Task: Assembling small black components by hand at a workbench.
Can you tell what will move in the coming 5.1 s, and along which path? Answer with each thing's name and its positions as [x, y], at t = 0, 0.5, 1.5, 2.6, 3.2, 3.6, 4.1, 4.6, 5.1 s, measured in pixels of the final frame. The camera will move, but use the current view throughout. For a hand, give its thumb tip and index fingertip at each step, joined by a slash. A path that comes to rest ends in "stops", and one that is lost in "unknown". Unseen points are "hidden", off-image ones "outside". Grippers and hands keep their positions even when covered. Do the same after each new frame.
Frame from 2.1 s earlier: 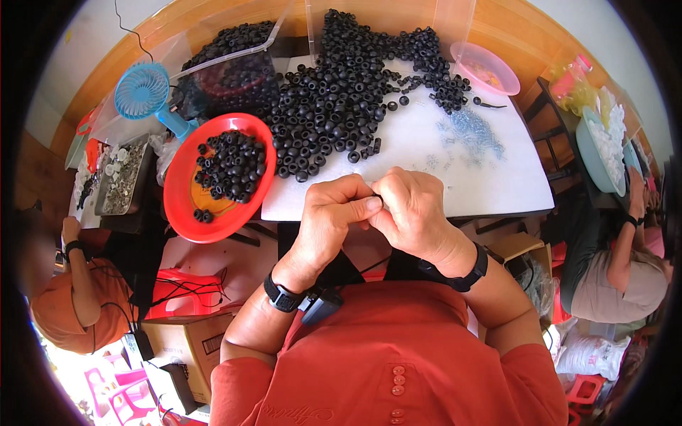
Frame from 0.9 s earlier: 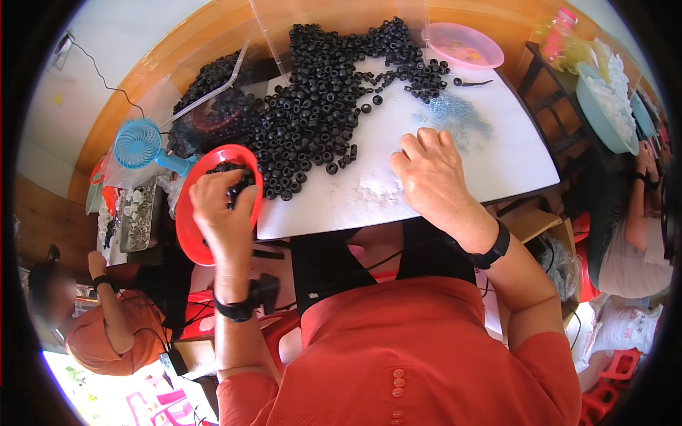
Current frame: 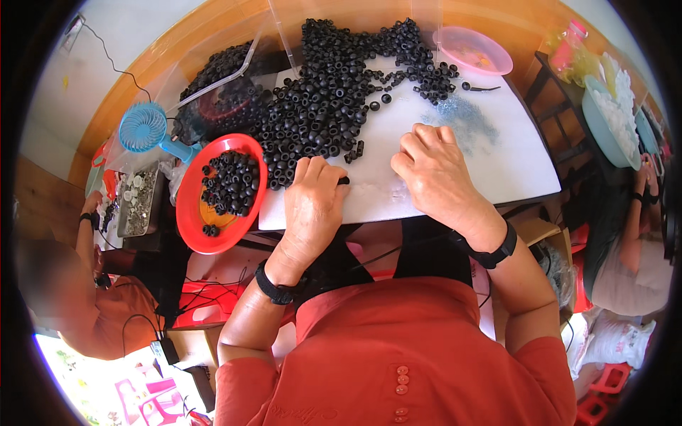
black round plastic shell: [343, 180] [356, 197] hidden [342, 190] [343, 191] [342, 190] [356, 185] stops
left hand: [342, 187]/[342, 177] [354, 202]/[358, 191] [344, 191]/[353, 186] [335, 189]/[344, 183] [336, 192]/[345, 182] [335, 190]/[346, 179] [353, 191]/[359, 178] [354, 190]/[358, 178] [351, 185]/[359, 176]
right hand: [405, 170]/[406, 170] [362, 189]/[365, 189] [350, 212]/[345, 196] [406, 147]/[405, 143] [395, 147]/[394, 145] [408, 150]/[402, 146] [401, 149]/[399, 146] [370, 174]/[373, 169] [362, 175]/[363, 173]

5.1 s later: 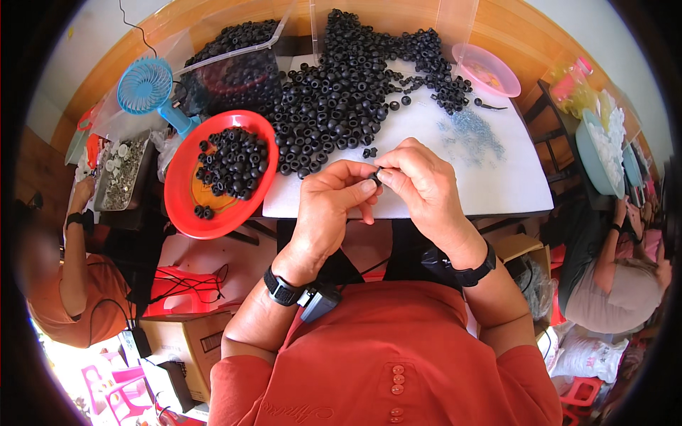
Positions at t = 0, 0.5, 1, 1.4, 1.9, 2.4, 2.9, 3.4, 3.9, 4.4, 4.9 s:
black round plastic shell: [375, 178] [375, 181] [373, 179] [374, 181] [375, 184] [373, 185] [383, 184] [384, 191] [380, 194] [387, 197] [382, 194]
left hand: [369, 180]/[376, 171] [370, 181]/[375, 175] [370, 181]/[374, 173] [369, 182]/[374, 175] [371, 184]/[374, 178] [367, 181]/[370, 176] [378, 183]/[384, 190] [381, 187]/[383, 196] [376, 191]/[381, 197] [381, 195]/[387, 198] [376, 195]/[380, 192]
right hand: [385, 171]/[387, 169] [383, 174]/[391, 179] [382, 172]/[387, 174] [387, 182]/[386, 174] [385, 189]/[388, 183] [379, 195]/[385, 188] [382, 190]/[396, 183] [377, 200]/[390, 193] [375, 199]/[388, 198] [384, 203]/[398, 204] [391, 199]/[394, 190]

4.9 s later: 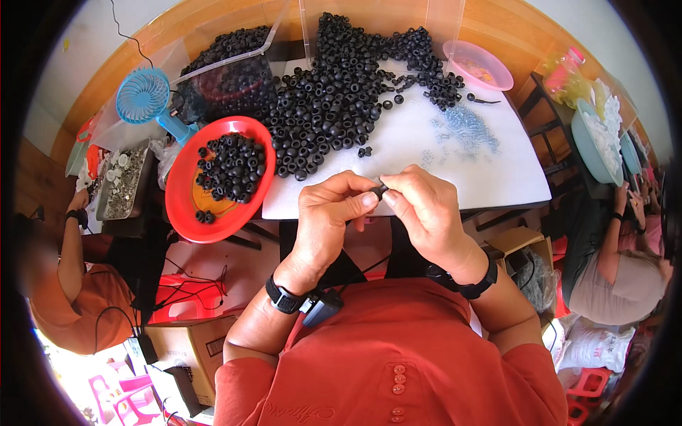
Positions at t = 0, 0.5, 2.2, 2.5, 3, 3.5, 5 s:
black round plastic shell: [378, 192] [377, 192] [371, 190] [374, 189] [380, 188] [375, 196] [356, 161]
left hand: [372, 193]/[377, 190] [372, 193]/[376, 186] [365, 187]/[368, 185] [367, 186]/[370, 185] [373, 190]/[377, 189] [368, 193]/[371, 191] [350, 160]/[359, 154]
right hand: [387, 196]/[390, 187] [384, 185]/[383, 187] [381, 201]/[381, 192] [368, 200]/[374, 187] [377, 198]/[391, 195] [378, 207]/[381, 195] [347, 226]/[348, 220]

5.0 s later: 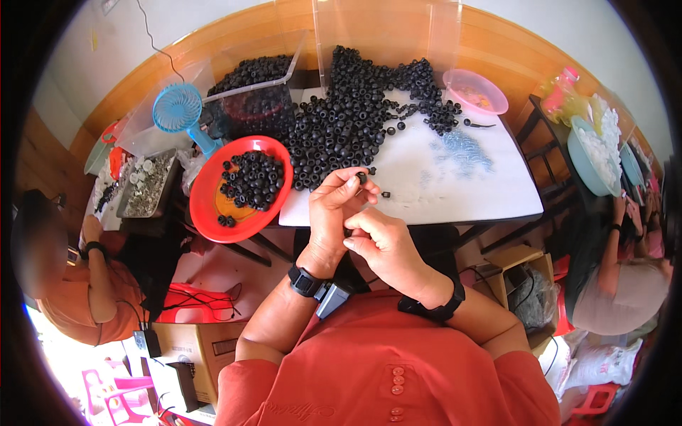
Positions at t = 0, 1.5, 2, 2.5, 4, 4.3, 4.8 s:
black round plastic shell: [361, 178] [361, 179] [366, 177] [366, 179] [376, 193] stops
left hand: [356, 177]/[364, 173] [351, 178]/[362, 172] [356, 173]/[368, 171] [355, 175]/[369, 173] [376, 196]/[379, 188] [375, 196]/[377, 188] [378, 201]/[379, 193]
right hand: [352, 235]/[353, 229] [353, 243]/[341, 234] [345, 234]/[343, 229] [347, 234]/[339, 227] [381, 185]/[388, 188] [390, 190]/[390, 185] [390, 197]/[393, 191]

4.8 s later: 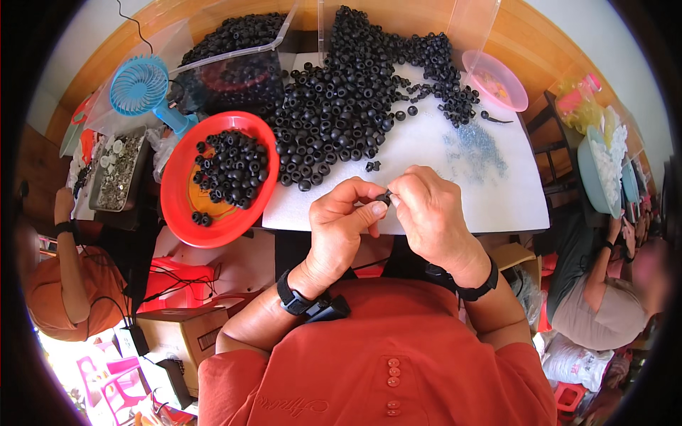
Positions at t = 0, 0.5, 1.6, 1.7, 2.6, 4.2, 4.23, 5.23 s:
left hand: [380, 203]/[382, 193] [376, 195]/[378, 189] [390, 191]/[398, 205] [391, 192]/[399, 205] [366, 208]/[360, 194] [213, 118]/[206, 122] [213, 118]/[206, 122] [218, 123]/[218, 121]
right hand: [395, 202]/[401, 198] [381, 210]/[388, 200] [407, 196]/[408, 188] [410, 198]/[398, 178] [411, 187]/[412, 181] [406, 195]/[408, 190] stops

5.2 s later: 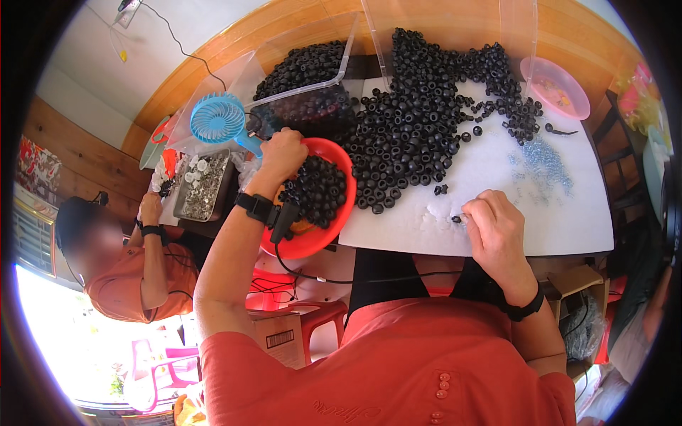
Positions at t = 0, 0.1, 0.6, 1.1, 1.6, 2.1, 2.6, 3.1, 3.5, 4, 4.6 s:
left hand: [298, 147]/[299, 145] [300, 147]/[300, 145] [297, 136]/[292, 141] [291, 134]/[291, 136] [292, 132]/[290, 135] [300, 136]/[296, 137] [309, 138]/[295, 138] [303, 138]/[298, 136] [313, 134]/[311, 127] [464, 201]/[462, 179] [440, 209]/[444, 193]
right hand: [473, 218]/[472, 213] [473, 218]/[472, 213] [473, 219]/[472, 215] [473, 219]/[472, 214] [474, 219]/[472, 215] [473, 219]/[474, 217] [473, 218]/[474, 217] [471, 219]/[473, 217] [478, 213]/[480, 209] [478, 215]/[480, 202] [479, 204]/[474, 194]

